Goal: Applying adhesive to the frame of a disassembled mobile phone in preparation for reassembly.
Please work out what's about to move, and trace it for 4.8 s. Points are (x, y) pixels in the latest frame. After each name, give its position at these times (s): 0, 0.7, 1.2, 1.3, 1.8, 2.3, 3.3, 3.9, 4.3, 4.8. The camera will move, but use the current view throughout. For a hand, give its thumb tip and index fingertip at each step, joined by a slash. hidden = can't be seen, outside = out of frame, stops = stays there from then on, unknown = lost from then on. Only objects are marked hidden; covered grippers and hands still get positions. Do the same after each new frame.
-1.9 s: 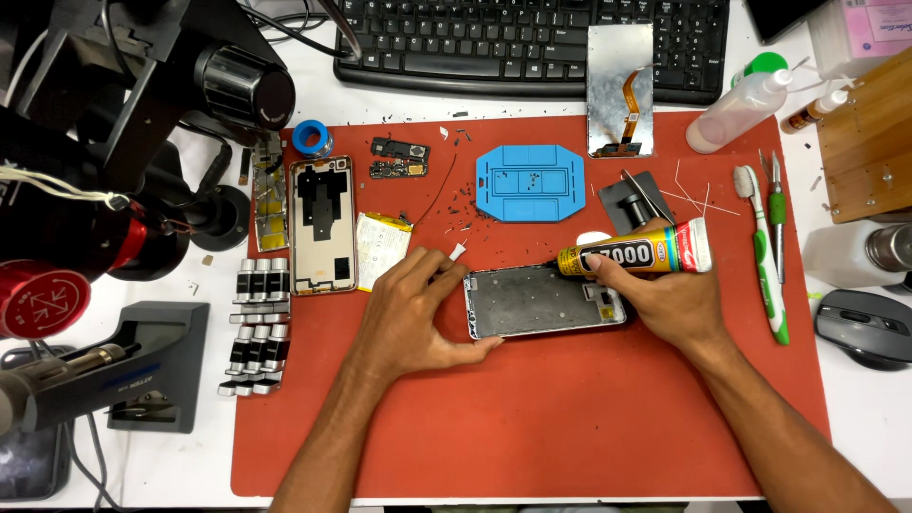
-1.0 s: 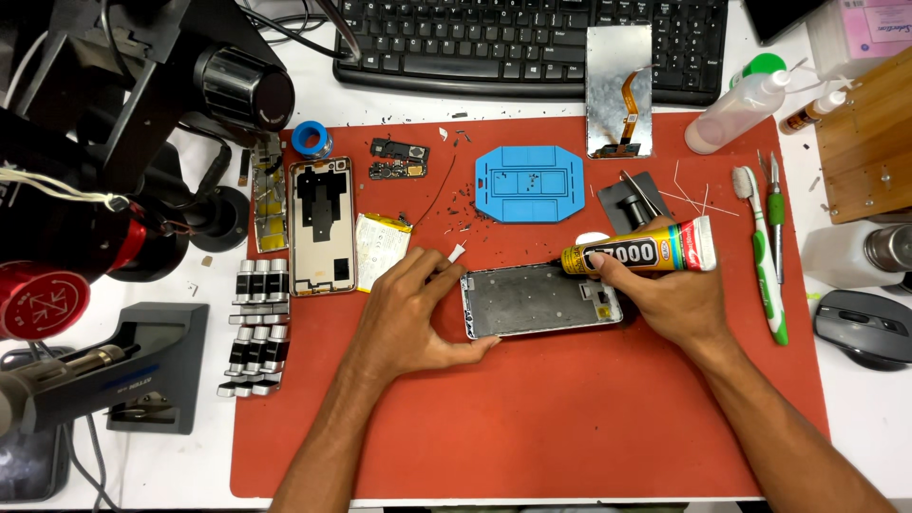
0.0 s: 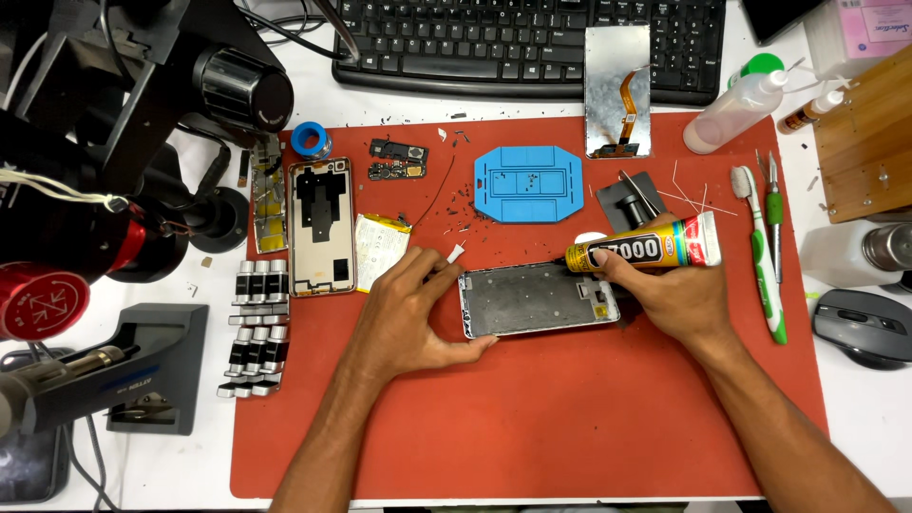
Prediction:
yellow T-7000 glue tube: (643, 248) (648, 245) (653, 242) (653, 242) (657, 241) (660, 240) (666, 237) stops
right hand: (596, 261)/(628, 253) (595, 254)/(627, 248) (603, 250)/(631, 245) (603, 250)/(634, 245) (598, 252)/(630, 249) (603, 248)/(634, 248) (612, 246)/(645, 247) (616, 245)/(648, 247) (620, 239)/(648, 235) (623, 238)/(653, 237)

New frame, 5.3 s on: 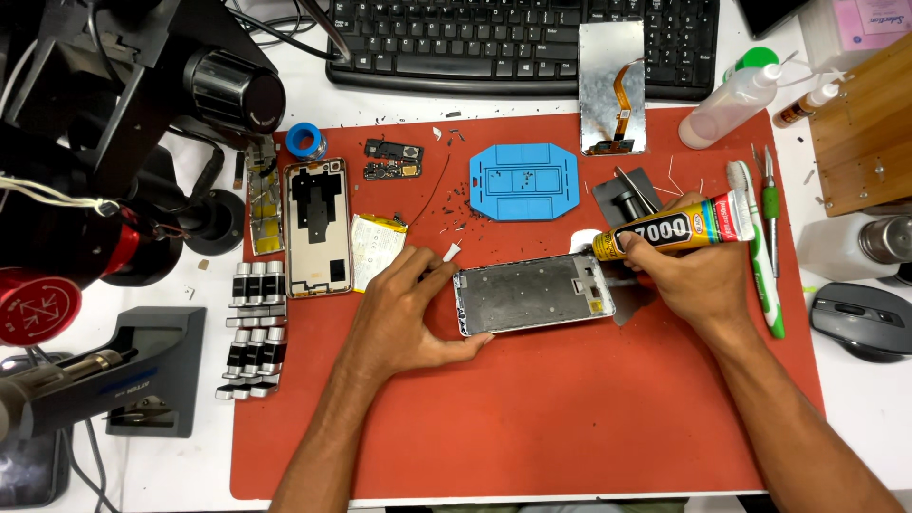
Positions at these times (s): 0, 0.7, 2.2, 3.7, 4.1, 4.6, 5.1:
yellow T-7000 glue tube: (671, 229) (677, 228) (682, 227) (687, 230) stops
right hand: (624, 234)/(658, 223) (628, 233)/(661, 234) (633, 232)/(664, 230) (640, 234)/(673, 234) (641, 235)/(675, 236) stops

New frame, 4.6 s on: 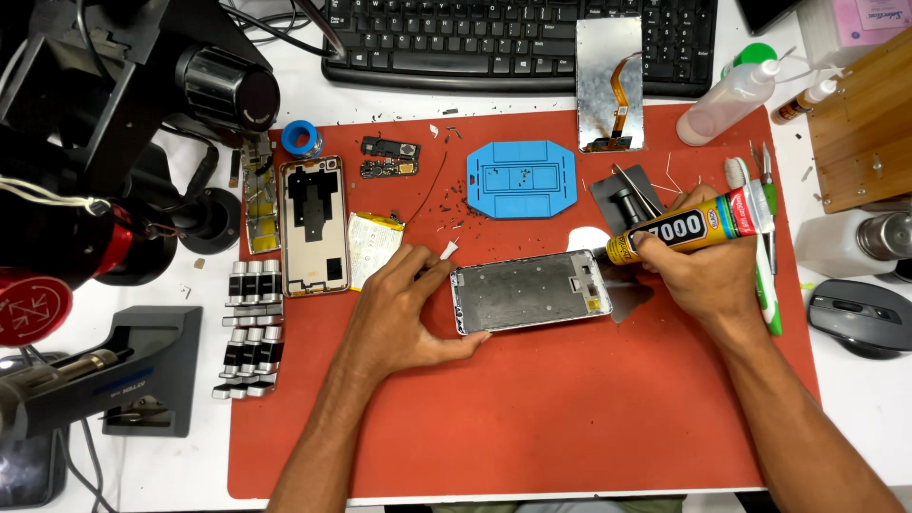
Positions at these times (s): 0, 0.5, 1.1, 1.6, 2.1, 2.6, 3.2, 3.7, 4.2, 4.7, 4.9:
right hand: (640, 232)/(674, 232) (644, 233)/(678, 236) (644, 236)/(680, 240) (641, 232)/(678, 233) (642, 236)/(679, 240) (644, 239)/(680, 244) (644, 240)/(683, 246) (645, 244)/(683, 246) stops

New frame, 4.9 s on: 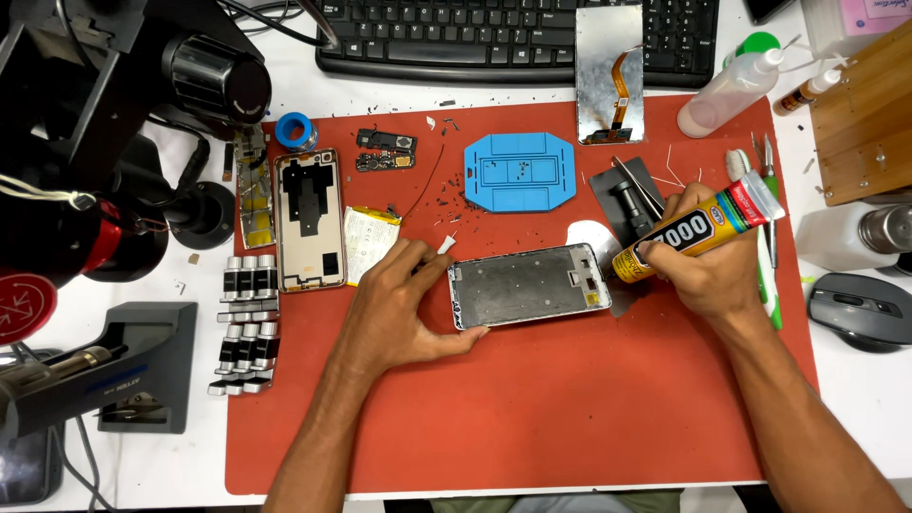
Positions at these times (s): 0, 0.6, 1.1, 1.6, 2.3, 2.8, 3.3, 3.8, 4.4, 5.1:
yellow T-7000 glue tube: (695, 227) (697, 230) (696, 231) (696, 233) (696, 236) (695, 239) (701, 229) (659, 237) (654, 240) (647, 241)
left hand: (487, 328)/(450, 270) (487, 329)/(450, 269) (487, 329)/(450, 269) (488, 327)/(452, 268) (488, 328)/(452, 270) (488, 328)/(451, 269) (491, 328)/(454, 264) (521, 349)/(454, 289) (554, 357)/(471, 342) (528, 307)/(493, 307)
right hand: (644, 244)/(687, 235) (644, 249)/(686, 240) (645, 253)/(682, 246) (644, 256)/(682, 251) (645, 260)/(682, 252) (643, 265)/(684, 255) (650, 256)/(689, 245) (610, 253)/(640, 245) (606, 251)/(635, 246) (604, 246)/(618, 245)

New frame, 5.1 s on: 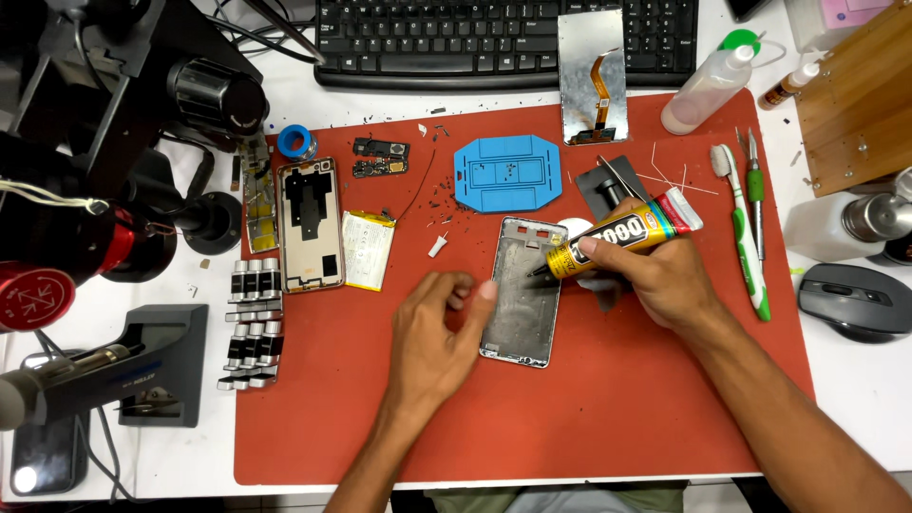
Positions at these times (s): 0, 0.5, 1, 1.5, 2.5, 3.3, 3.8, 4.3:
yellow T-7000 glue tube: (623, 234) (612, 242) (620, 231) (607, 237) (606, 243) (590, 254) stops
grey metal phone frame: (523, 292) (522, 298) (524, 303) (524, 304) (504, 307) (514, 312) (514, 311) (525, 309)
left hand: (507, 299)/(477, 302) (472, 283)/(467, 261) (482, 328)/(437, 253) (530, 411)/(478, 255) (556, 379)/(456, 277) (462, 345)/(437, 228) (475, 339)/(462, 222) (495, 345)/(462, 238)
right hand: (581, 240)/(596, 239) (578, 250)/(592, 247) (581, 234)/(596, 236) (571, 239)/(586, 238) (571, 246)/(584, 248) (553, 266)/(570, 259) (554, 270)/(569, 260) (557, 278)/(574, 262)

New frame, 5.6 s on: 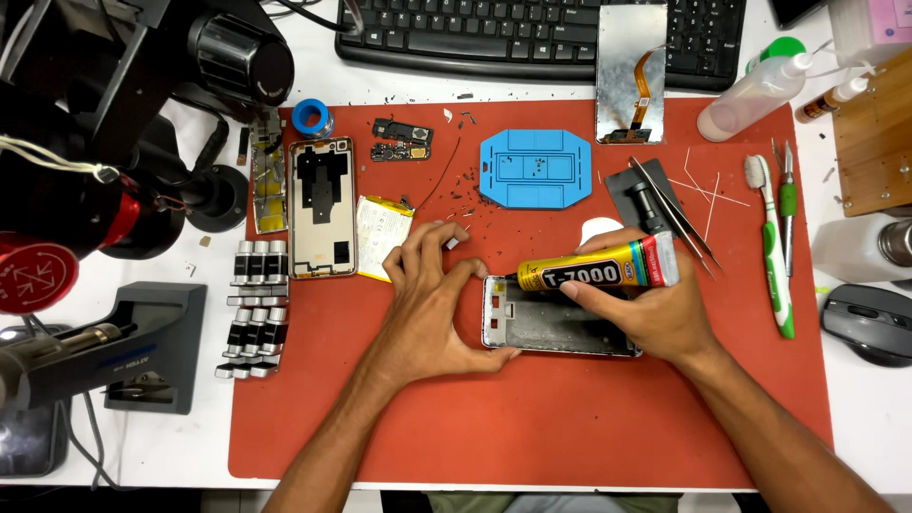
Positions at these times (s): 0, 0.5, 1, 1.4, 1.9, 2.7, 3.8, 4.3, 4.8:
yellow T-7000 glue tube: (596, 269) (574, 275) (571, 274) (573, 273) stops
right hand: (570, 289)/(586, 255) (559, 293)/(560, 268) (556, 289)/(557, 267) (556, 289)/(559, 267) stops

